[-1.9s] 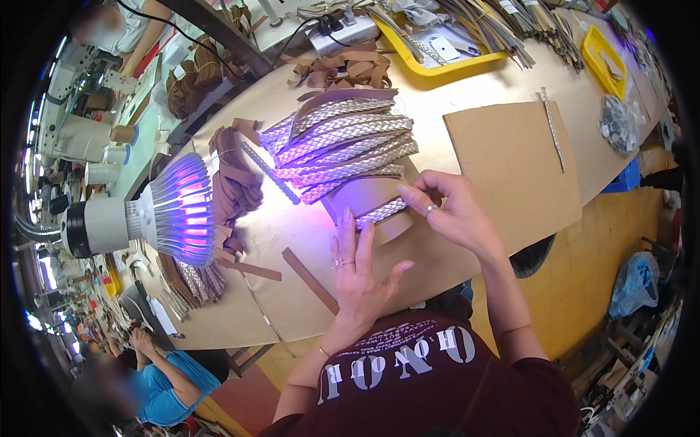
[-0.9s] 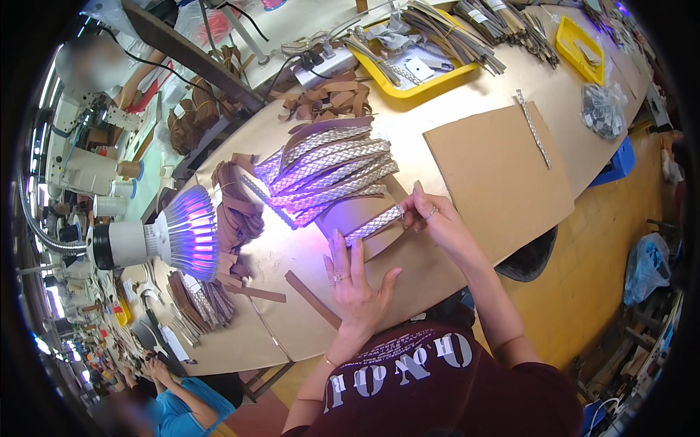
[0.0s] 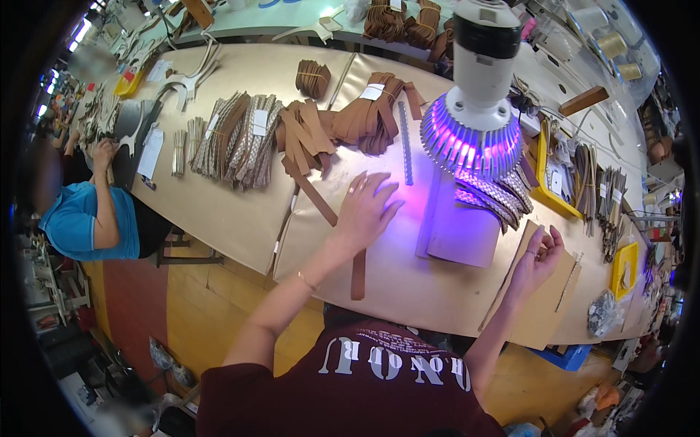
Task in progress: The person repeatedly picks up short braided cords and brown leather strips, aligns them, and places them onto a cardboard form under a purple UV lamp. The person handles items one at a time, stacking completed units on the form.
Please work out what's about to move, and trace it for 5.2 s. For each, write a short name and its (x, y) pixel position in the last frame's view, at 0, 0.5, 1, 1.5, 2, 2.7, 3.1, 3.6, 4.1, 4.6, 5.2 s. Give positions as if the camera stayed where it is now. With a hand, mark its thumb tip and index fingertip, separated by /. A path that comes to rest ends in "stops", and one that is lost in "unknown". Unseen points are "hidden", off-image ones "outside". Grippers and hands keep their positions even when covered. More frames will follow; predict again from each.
short silver braided cord: (406, 143) (406, 153) (396, 224) (399, 250) (442, 280) (431, 286) (430, 287) (436, 281) (425, 270) (443, 294) (443, 294)
brown leather strip: (359, 268) (359, 268) (359, 268) (359, 268) (359, 268) (359, 268) (359, 268) (359, 268) (359, 268) (360, 253) (354, 219)
left hand: (399, 206)/(396, 186) (404, 206)/(407, 194) (392, 281)/(396, 273) (385, 295)/(387, 274) (421, 279)/(440, 268) (424, 329)/(447, 307) (425, 329)/(446, 309) (408, 301)/(421, 289) (352, 217)/(349, 205) (362, 254)/(351, 236) (347, 230)/(361, 227)
right hand: (539, 229)/(546, 228) (479, 255)/(484, 254) (410, 264)/(414, 254) (390, 263)/(399, 243) (426, 300)/(439, 279) (457, 312)/(466, 311) (461, 310)/(465, 311) (448, 300)/(458, 293) (421, 291)/(429, 281) (386, 286)/(392, 275) (376, 252)/(389, 232)

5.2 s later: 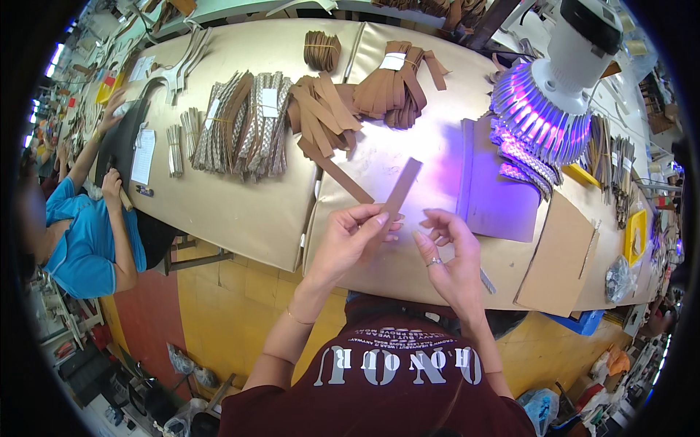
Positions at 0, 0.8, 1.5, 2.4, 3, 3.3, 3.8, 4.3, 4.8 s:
brown leather strip: (394, 202) (382, 201) (400, 224) (513, 275) (549, 220) (554, 213) (544, 234) (537, 217) (527, 217)
tan backing strip: hidden hidden (382, 196) (359, 215) stops
left hand: (384, 215)/(397, 209) (356, 235)/(367, 231) (372, 240)/(377, 233) (486, 264)/(493, 248) (485, 205)/(485, 203) (493, 207)/(486, 184) (504, 231)/(500, 219) (497, 217)/(493, 204) (492, 211)/(487, 206)
right hand: (419, 236)/(430, 212) (427, 195)/(447, 169) (416, 230)/(417, 217) (517, 262)/(502, 255) (548, 233)/(552, 220) (545, 227)/(547, 217) (538, 229)/(541, 216) (541, 216)/(549, 208) (535, 215)/(543, 213)

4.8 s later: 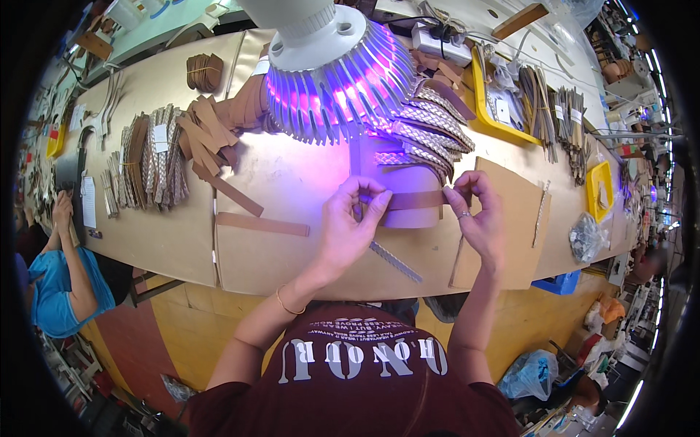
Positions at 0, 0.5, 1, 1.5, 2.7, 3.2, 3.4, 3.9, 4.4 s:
short silver braided cord: (390, 258) (386, 255) (361, 257) (345, 195) (461, 182) (386, 183) (337, 207) (355, 210) (503, 221)
left hand: (388, 196)/(382, 192) (370, 191)/(364, 178) (325, 219)/(336, 208) (320, 180)/(346, 155) (393, 212)/(403, 209) (326, 228)/(334, 226) (315, 271)/(320, 271) (340, 279)/(344, 272) (363, 284)/(367, 275)
right hand: (447, 191)/(458, 187) (389, 259)/(402, 250) (366, 262)/(375, 259) (360, 214)/(362, 200) (480, 177)/(501, 172) (417, 170)/(448, 145) (351, 168)/(381, 132) (366, 189)/(380, 150) (500, 224)/(503, 220)

